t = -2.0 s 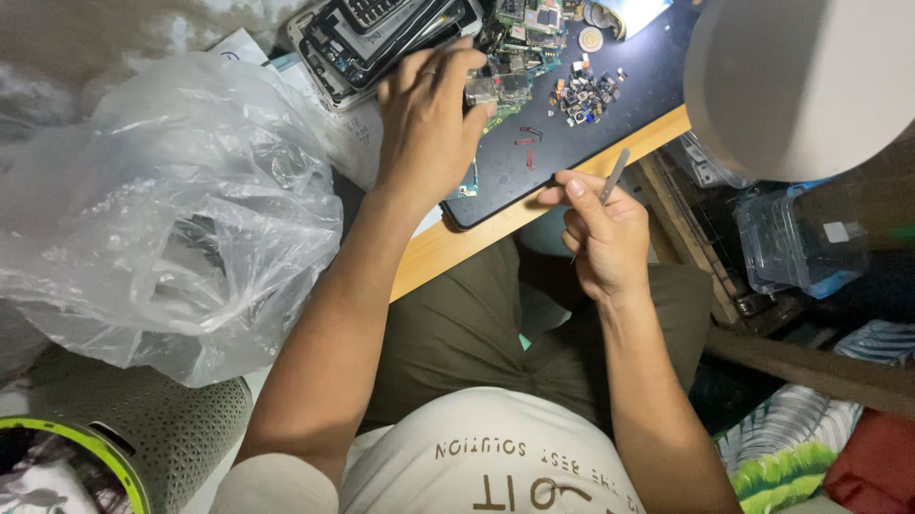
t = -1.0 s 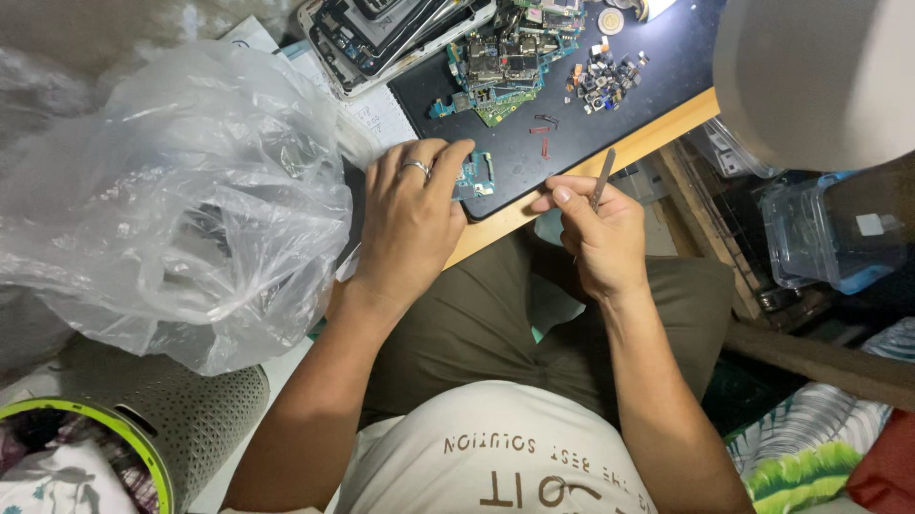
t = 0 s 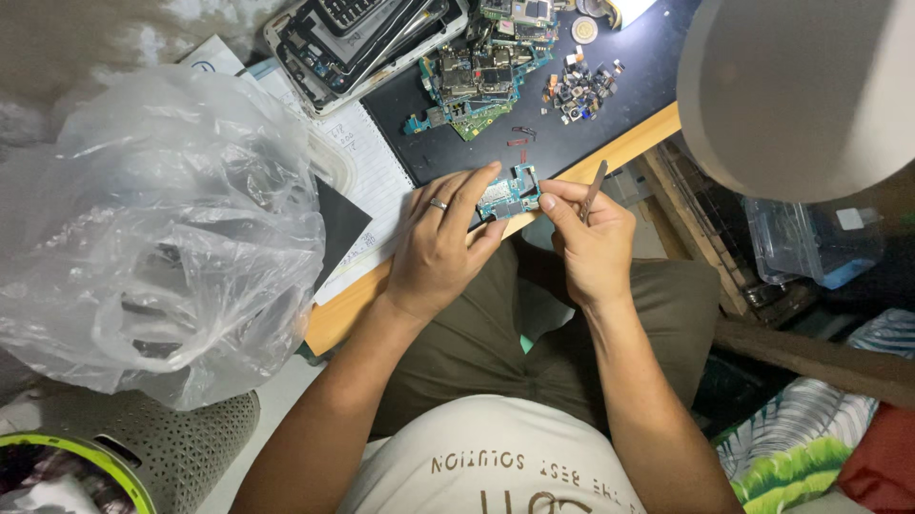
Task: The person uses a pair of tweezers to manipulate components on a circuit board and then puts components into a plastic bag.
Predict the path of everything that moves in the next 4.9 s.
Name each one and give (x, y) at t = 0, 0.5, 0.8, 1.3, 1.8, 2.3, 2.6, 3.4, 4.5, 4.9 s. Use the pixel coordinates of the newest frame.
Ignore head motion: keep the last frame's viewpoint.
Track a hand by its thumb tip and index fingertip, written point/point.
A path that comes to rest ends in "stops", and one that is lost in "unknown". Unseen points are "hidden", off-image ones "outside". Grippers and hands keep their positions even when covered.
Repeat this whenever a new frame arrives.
teal circuit board: (509, 194) (508, 195) (508, 194) (508, 195) (509, 196) (509, 195) (509, 195) (508, 194) (491, 209) (496, 206)
metal tweezers: (588, 204) (588, 203) (587, 201) (588, 202) (588, 202) (590, 203) (590, 204) (588, 203) (558, 237) (592, 204)
right hand: (548, 200)/(544, 186) (545, 200)/(544, 188) (544, 199)/(545, 189) (545, 199)/(545, 191) (544, 201)/(545, 192) (552, 199)/(548, 195) (554, 199)/(548, 196) (547, 201)/(544, 192) (505, 238)/(505, 222) (548, 197)/(545, 184)

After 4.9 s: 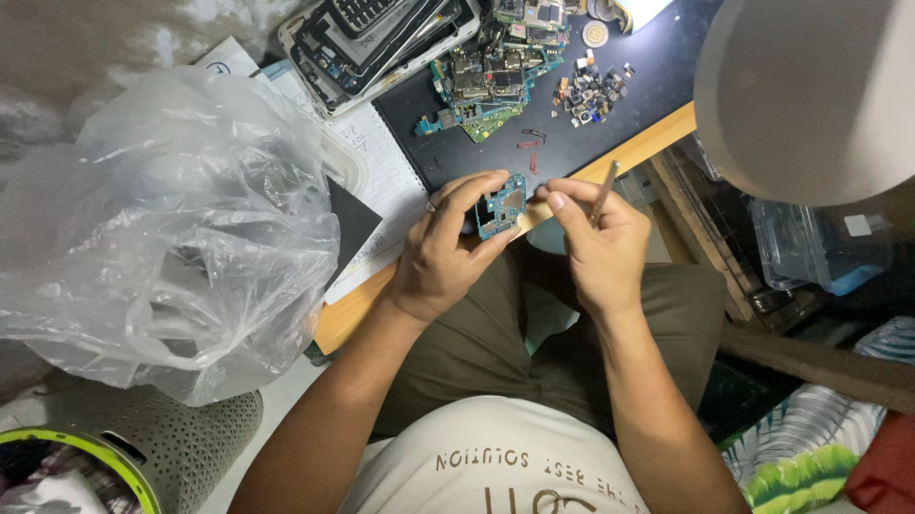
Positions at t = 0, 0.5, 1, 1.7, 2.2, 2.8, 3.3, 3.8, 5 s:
metal tweezers: (599, 204) (598, 204) (597, 204) (595, 204) (588, 200) (547, 197) (574, 203) stops
right hand: (554, 197)/(551, 184) (549, 203)/(547, 186) (549, 203)/(547, 186) (549, 203)/(545, 187) (540, 197)/(541, 185) (541, 197)/(510, 221) (539, 195)/(530, 201) (544, 193)/(537, 203) (540, 196)/(536, 207)

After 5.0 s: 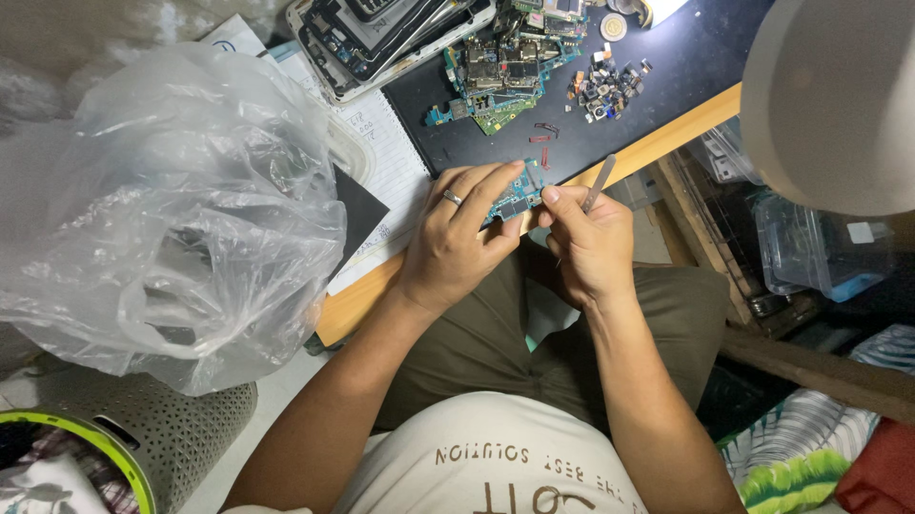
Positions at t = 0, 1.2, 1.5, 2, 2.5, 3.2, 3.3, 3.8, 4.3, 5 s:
teal circuit board: (516, 193) (518, 191) (524, 180) (525, 176) (525, 175) (526, 174) (527, 175) (531, 181) (530, 178) (526, 172)
metal tweezers: (592, 197) (593, 197) (600, 196) stops
left hand: (514, 218)/(516, 164) (513, 216)/(512, 159) (512, 208)/(503, 152) (507, 201)/(495, 141) (505, 200)/(496, 140) (512, 201)/(495, 140) (512, 201)/(495, 141) (517, 199)/(509, 171) (515, 202)/(509, 166) (507, 201)/(502, 152)
right hand: (553, 191)/(548, 203) (554, 191)/(549, 202) (564, 187)/(556, 197) (563, 189)/(561, 189) (563, 188)/(559, 188) (566, 187)/(561, 188) (566, 187)/(561, 188) (574, 180)/(569, 190) (574, 182)/(567, 186) (562, 185)/(559, 181)

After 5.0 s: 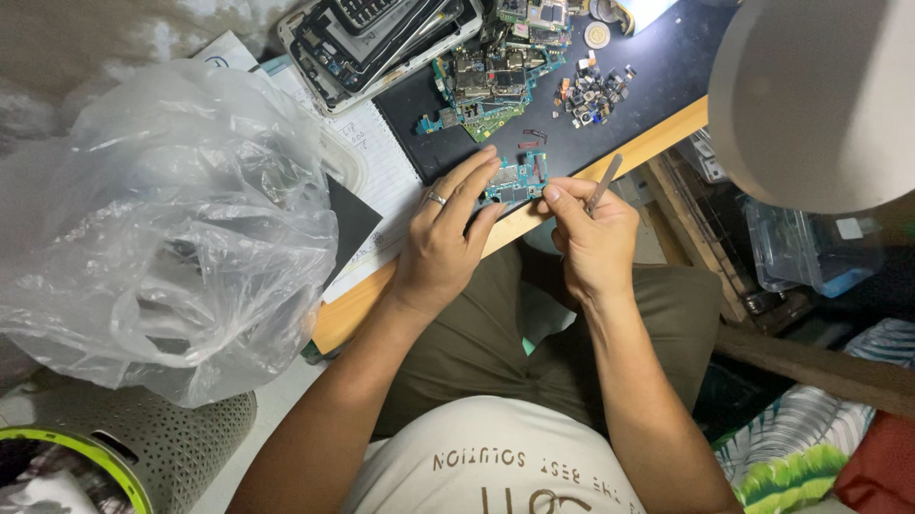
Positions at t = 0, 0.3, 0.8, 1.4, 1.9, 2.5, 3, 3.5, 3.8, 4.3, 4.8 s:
teal circuit board: (516, 178) (515, 179) (516, 180) (517, 182) (519, 185) (505, 160) (489, 80) stops
metal tweezers: (596, 196) (596, 195) (596, 197) (593, 194) (585, 191) (597, 192) (596, 192) (600, 210) (533, 181) (385, 116) (391, 122)
translucent plastic bag: (173, 231) (173, 231) (173, 231) (173, 231) (173, 231) (173, 231) (173, 231) (173, 231) (140, 243) (172, 212) (174, 204)
left hand: (499, 208)/(492, 160) (498, 207)/(490, 159) (498, 208)/(490, 158) (502, 209)/(490, 161) (504, 210)/(495, 165) (498, 187)/(480, 141) (485, 102)/(472, 37) (372, 344)/(354, 347) (349, 326)/(309, 272) (280, 210)/(250, 168) (269, 178)/(247, 154)
right hand: (553, 190)/(550, 186) (554, 190)/(548, 186) (552, 190)/(546, 186) (544, 193)/(551, 184) (536, 191)/(551, 187) (567, 185)/(555, 180) (562, 187)/(555, 182) (554, 201)/(551, 206) (325, 205)/(330, 150) (367, 166)/(349, 148) (370, 172)/(349, 148)

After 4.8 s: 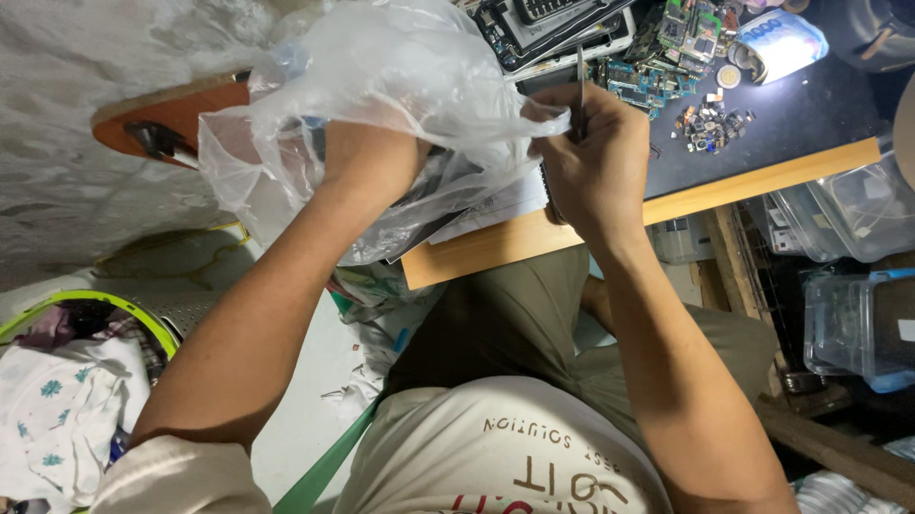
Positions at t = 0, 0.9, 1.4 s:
metal tweezers: (580, 94) (571, 118) hidden
translucent plastic bag: (375, 117) (368, 121) (313, 146)
left hand: (434, 126)/(422, 102) (415, 137)/(425, 122) (424, 204)/(418, 172)
right hand: (542, 132)/(536, 107) (526, 158)/(521, 133) (439, 225)/(442, 177)

